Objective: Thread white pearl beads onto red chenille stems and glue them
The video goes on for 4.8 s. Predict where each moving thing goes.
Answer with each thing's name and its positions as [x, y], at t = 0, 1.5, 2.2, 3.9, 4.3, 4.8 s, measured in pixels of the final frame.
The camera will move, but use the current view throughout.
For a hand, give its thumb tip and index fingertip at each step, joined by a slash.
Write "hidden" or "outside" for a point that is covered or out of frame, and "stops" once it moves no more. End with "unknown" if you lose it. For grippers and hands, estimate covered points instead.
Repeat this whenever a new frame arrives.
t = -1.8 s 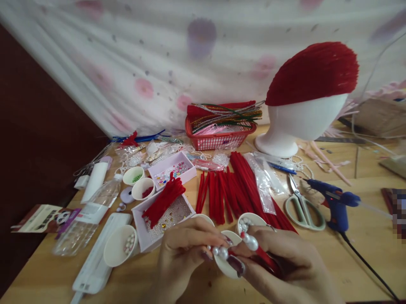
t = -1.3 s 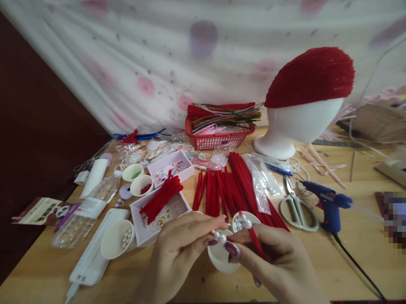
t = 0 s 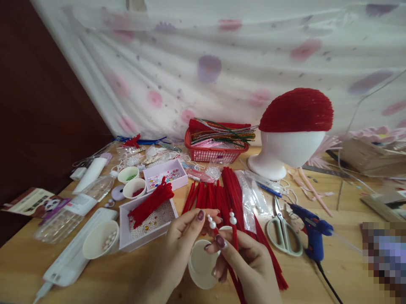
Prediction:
red chenille stems tipped with white pearls: [225, 232] [274, 215] [265, 212] [257, 190] [264, 236] [248, 233]
left hand: [203, 211]/[213, 212] [151, 214]/[156, 209] [164, 217]/[168, 217] [148, 225]/[155, 221] [187, 279]/[178, 234] [204, 276]/[203, 264]
right hand: [217, 236]/[212, 237] [261, 212]/[266, 218] [252, 207]/[259, 218] [249, 192]/[253, 194] [258, 233]/[259, 236] [237, 237]/[239, 232]

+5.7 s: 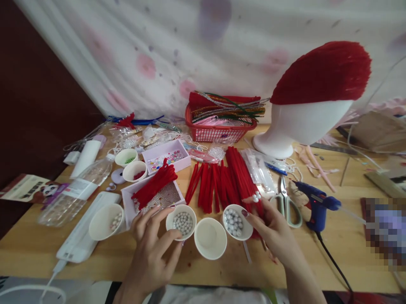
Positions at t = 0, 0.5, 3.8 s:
red chenille stems tipped with white pearls: [256, 203] [256, 201] [247, 205]
left hand: [175, 236]/[181, 238] [196, 248]/[195, 224] [182, 245]/[186, 213]

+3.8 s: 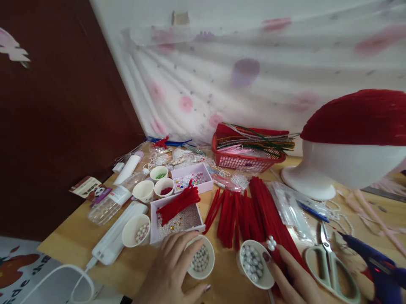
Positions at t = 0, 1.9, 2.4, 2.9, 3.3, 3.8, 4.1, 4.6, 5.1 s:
red chenille stems tipped with white pearls: [274, 250] [324, 230] [300, 194] [230, 186] [197, 182] [217, 188] [240, 217] [236, 226] [246, 240]
paper cup of small white pearls: [199, 258] [219, 198] [218, 195] stops
paper cup of large white pearls: [256, 263] [289, 237] [270, 202] [216, 198] [187, 196] stops
lavender tray of pearls and short red stems: [177, 215] [177, 215] [176, 216] [192, 251] [197, 249] [198, 238] [196, 233] [191, 237] [191, 237]
left hand: [197, 279]/[206, 242] [224, 204]/[227, 191] [182, 235]/[191, 233] [193, 278]/[206, 285] [195, 286]/[210, 284] [192, 266]/[208, 266] [193, 260]/[208, 261] [225, 233]/[229, 225] [252, 241]/[257, 244]
right hand: [264, 259]/[262, 247] [305, 232]/[294, 228] [288, 203]/[286, 203] unknown

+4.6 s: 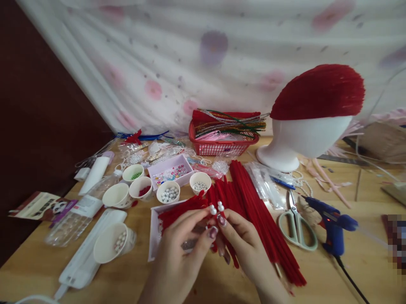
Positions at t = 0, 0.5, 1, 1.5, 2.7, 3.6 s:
red chenille stems tipped with white pearls: [217, 214] [227, 226] [235, 255] [238, 250] [234, 237] [232, 236]
blue hot glue gun: [332, 223] [332, 223] [332, 223] [367, 237] [305, 249] [303, 248]
left hand: [206, 225]/[211, 214] [232, 226]/[238, 226] [240, 258]/[239, 266] [243, 256]/[240, 261] [215, 237]/[230, 234] [212, 233]/[230, 233]
right hand: [217, 218]/[213, 231] [233, 249]/[220, 236] [328, 230]/[345, 240] [353, 228]/[335, 230] [307, 256]/[293, 263] [303, 253]/[282, 242]

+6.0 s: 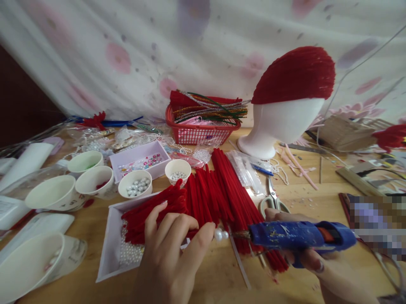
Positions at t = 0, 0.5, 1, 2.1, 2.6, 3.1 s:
red chenille stems tipped with white pearls: [218, 235] [216, 233] [215, 232] [225, 238] [226, 237] [218, 233]
left hand: [195, 229]/[213, 227] [190, 229]/[212, 225] [188, 229]/[212, 225] [195, 233]/[221, 229] [200, 235]/[222, 232] [193, 233]/[216, 226]
right hand: [307, 256]/[283, 264] [310, 255]/[288, 261] [313, 259]/[276, 256] [311, 259]/[268, 226] unknown

